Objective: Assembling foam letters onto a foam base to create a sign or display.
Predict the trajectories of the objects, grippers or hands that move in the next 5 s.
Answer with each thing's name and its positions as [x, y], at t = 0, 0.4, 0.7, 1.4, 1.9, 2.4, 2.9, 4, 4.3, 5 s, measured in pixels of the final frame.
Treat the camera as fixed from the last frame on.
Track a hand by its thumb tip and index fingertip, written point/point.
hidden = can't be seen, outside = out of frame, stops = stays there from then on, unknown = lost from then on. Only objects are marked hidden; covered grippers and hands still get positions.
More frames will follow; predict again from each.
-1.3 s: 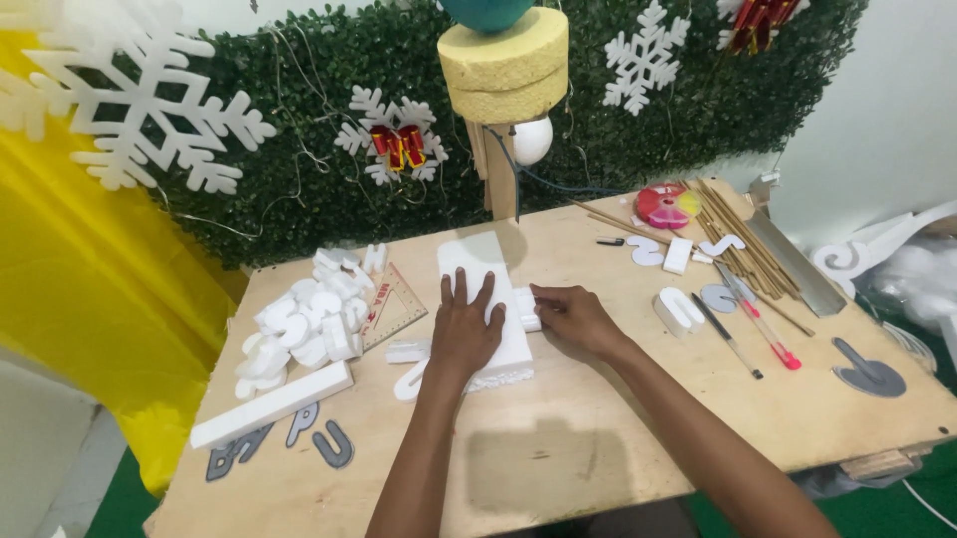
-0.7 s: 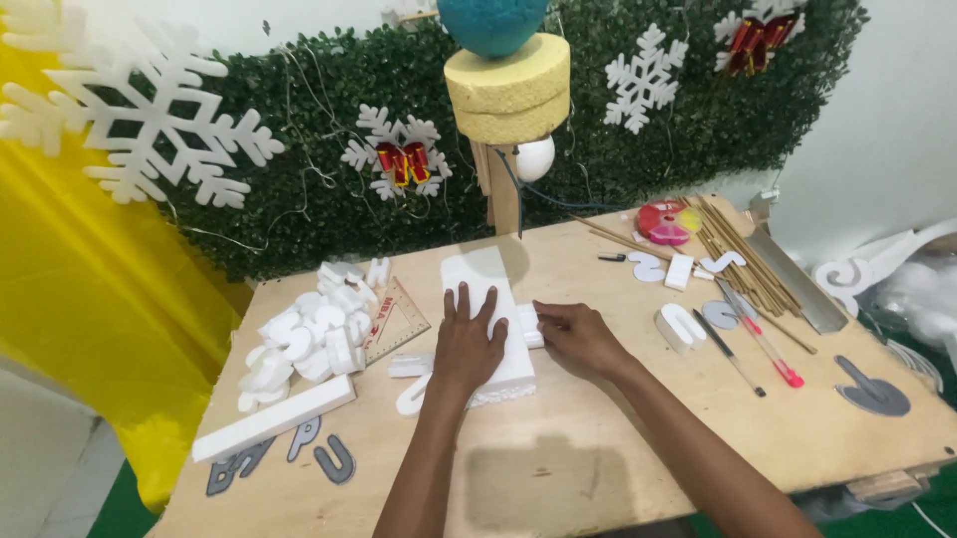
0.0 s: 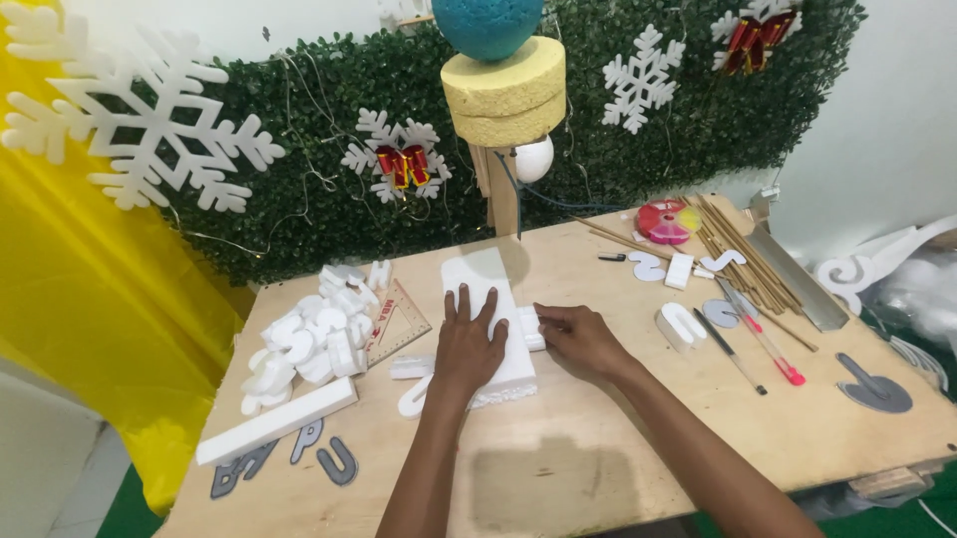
white foam letter piece: [529, 327] [531, 328] [531, 329] [531, 332] [535, 344] [540, 355] [496, 353] [389, 343] stops
thick white foam letter U: [680, 326] [680, 326] [680, 326] [680, 326] [680, 326] [680, 326] [680, 326] [680, 326] [669, 318] [557, 281]
right hand: [543, 329]/[531, 308] [544, 331]/[532, 310] [545, 333]/[531, 310] [548, 335]/[535, 313] [548, 345]/[538, 322] [542, 389]/[531, 335] [492, 398]/[483, 321] [580, 335]/[579, 309] [655, 332]/[677, 304] [566, 306]/[554, 282]

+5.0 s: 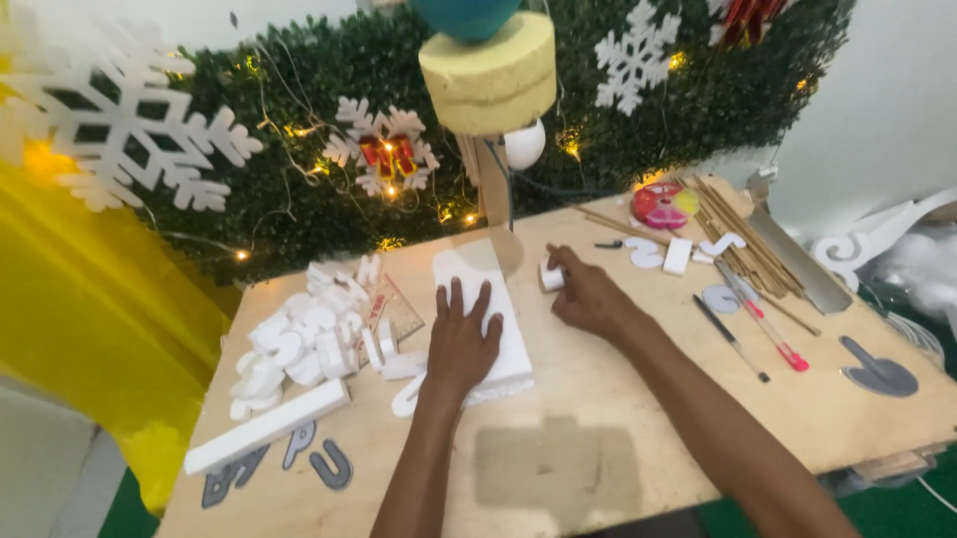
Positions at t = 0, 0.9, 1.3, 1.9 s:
right hand: [563, 300]/[550, 275] [517, 358]/[525, 339] [519, 359]/[525, 337] [520, 360]/[512, 341]

